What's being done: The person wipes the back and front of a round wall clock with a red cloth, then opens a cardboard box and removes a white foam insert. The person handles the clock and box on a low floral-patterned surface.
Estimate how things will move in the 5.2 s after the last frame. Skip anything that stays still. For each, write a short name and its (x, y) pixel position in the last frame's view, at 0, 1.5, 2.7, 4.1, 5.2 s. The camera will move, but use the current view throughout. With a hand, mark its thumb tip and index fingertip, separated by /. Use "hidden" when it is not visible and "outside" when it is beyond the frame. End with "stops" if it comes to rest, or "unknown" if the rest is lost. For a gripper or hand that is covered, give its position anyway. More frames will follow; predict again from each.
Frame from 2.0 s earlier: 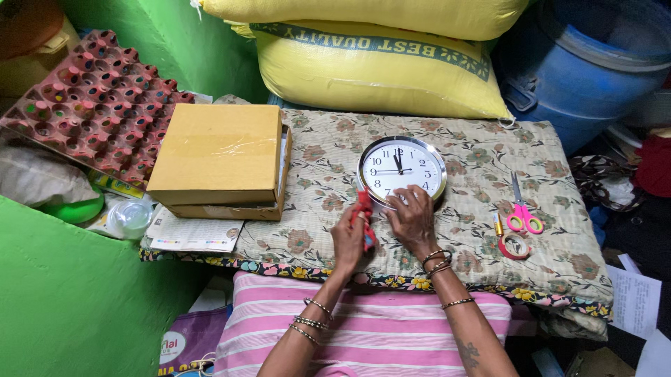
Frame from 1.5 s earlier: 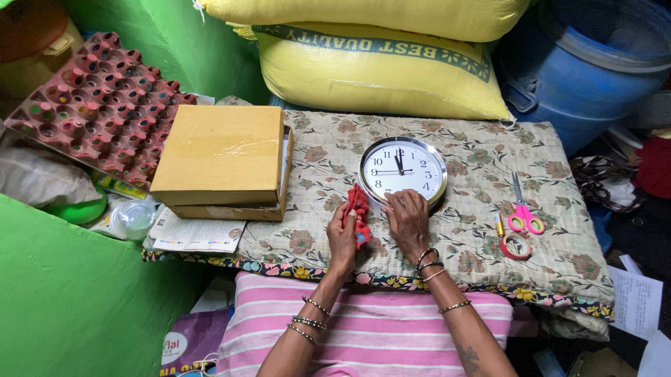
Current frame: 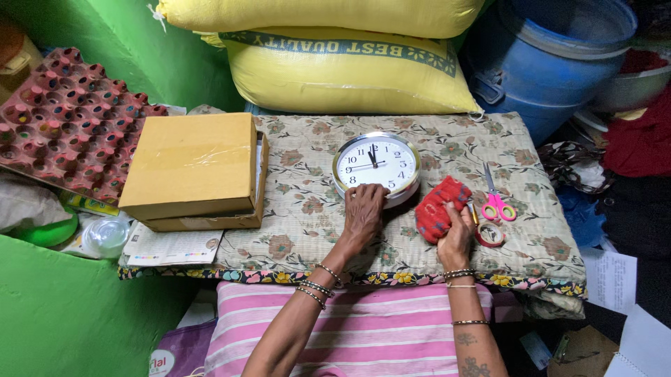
red cloth: (440, 207) (435, 208) (371, 161) (402, 183) (353, 157)
left hand: (378, 204)/(385, 191) (363, 222)/(354, 205) (357, 208)/(327, 168) stops
right hand: (452, 203)/(452, 195) (445, 205)/(444, 200) (362, 164)/(354, 153) (407, 190)/(386, 186) (348, 161)/(339, 161)

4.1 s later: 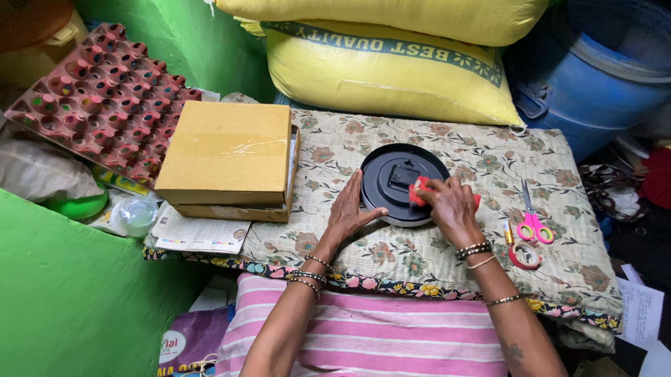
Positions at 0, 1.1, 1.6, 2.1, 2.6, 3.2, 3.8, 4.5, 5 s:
red cloth: (435, 194) (386, 162) (401, 159) (388, 163) (395, 190) (391, 190) (385, 178) (390, 166) (428, 161)
right hand: (440, 202)/(418, 195) (381, 165)/(371, 165) (390, 160)/(385, 161) (376, 171)/(370, 171) (386, 207)/(382, 210) (385, 205)/(376, 206) (381, 188)/(371, 182) (377, 168)/(370, 170) (422, 160)/(420, 158)

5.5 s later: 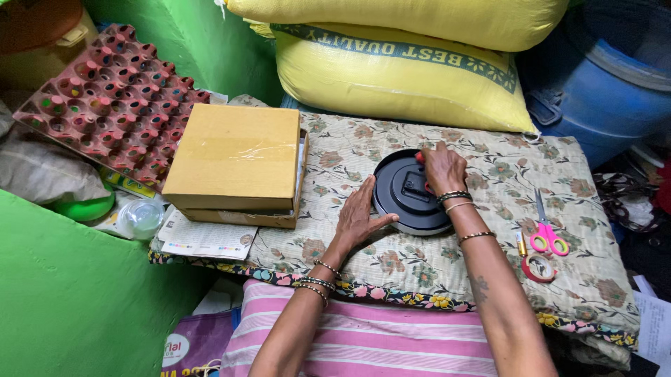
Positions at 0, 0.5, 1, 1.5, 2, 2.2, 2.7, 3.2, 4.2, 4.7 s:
red cloth: (431, 164) (454, 202) (478, 190) (465, 216) (452, 223) (439, 225) (477, 202) (452, 217) (385, 181) (386, 180)
right hand: (429, 158)/(425, 156) (458, 183)/(460, 182) (454, 193)/(459, 196) (448, 219)/(442, 218) (441, 228)/(438, 222) (420, 229)/(404, 217) (453, 207)/(453, 210) (436, 216)/(436, 211) (386, 181)/(382, 175) (395, 183)/(389, 172)

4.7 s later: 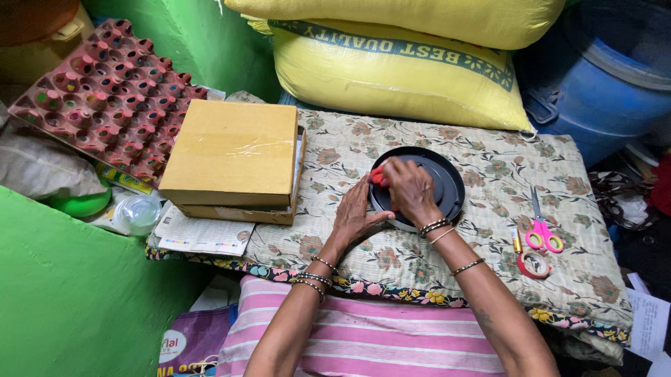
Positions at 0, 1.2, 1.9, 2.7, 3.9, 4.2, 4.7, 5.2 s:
red cloth: (384, 177) (382, 183) (395, 159) (400, 165) (444, 189) (444, 186) (414, 151) (420, 157)
right hand: (392, 180)/(387, 169) (386, 194)/(375, 191) (398, 156)/(391, 151) (386, 162)/(383, 157) (446, 160)/(447, 160) (447, 160)/(451, 156) (408, 149)/(408, 146) (406, 153)/(402, 146)

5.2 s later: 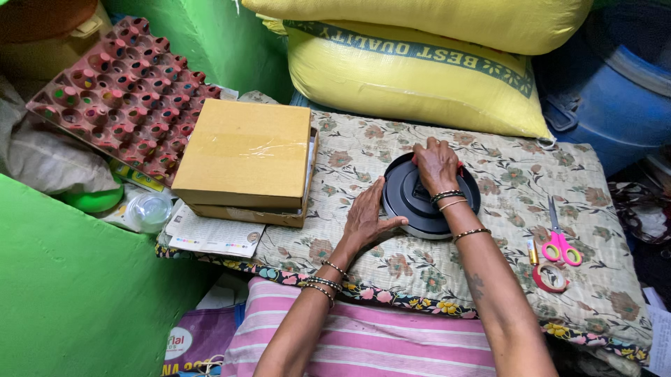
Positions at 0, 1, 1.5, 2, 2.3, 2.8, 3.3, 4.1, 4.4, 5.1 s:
red cloth: (435, 162) (397, 191) (408, 213) (409, 186) (427, 209) (428, 197) (476, 191) (447, 183) (445, 179) (428, 167)
right hand: (420, 157)/(416, 150) (401, 207)/(392, 201) (410, 218)/(406, 208) (396, 186)/(387, 176) (417, 219)/(410, 210) (444, 206)/(425, 186) (468, 204)/(460, 207) (452, 194)/(439, 175) (447, 185)/(440, 174) (427, 168)/(420, 159)

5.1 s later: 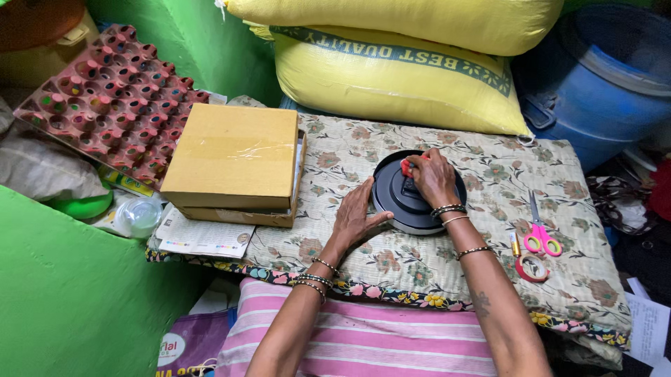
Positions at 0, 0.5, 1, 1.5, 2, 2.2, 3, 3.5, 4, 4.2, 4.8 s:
red cloth: (412, 168) (410, 202) (416, 166) (428, 200) (405, 192) (426, 199) (426, 173) (418, 169) (400, 166) (409, 159) (403, 167)
right hand: (411, 168)/(405, 160) (417, 207)/(404, 203) (413, 165)/(416, 166) (430, 201)/(428, 200) (404, 199)/(398, 193) (434, 204)/(422, 203) (429, 179)/(420, 177) (418, 175)/(414, 174) (390, 184)/(377, 177) (397, 168)/(389, 168) (388, 171)/(384, 171)

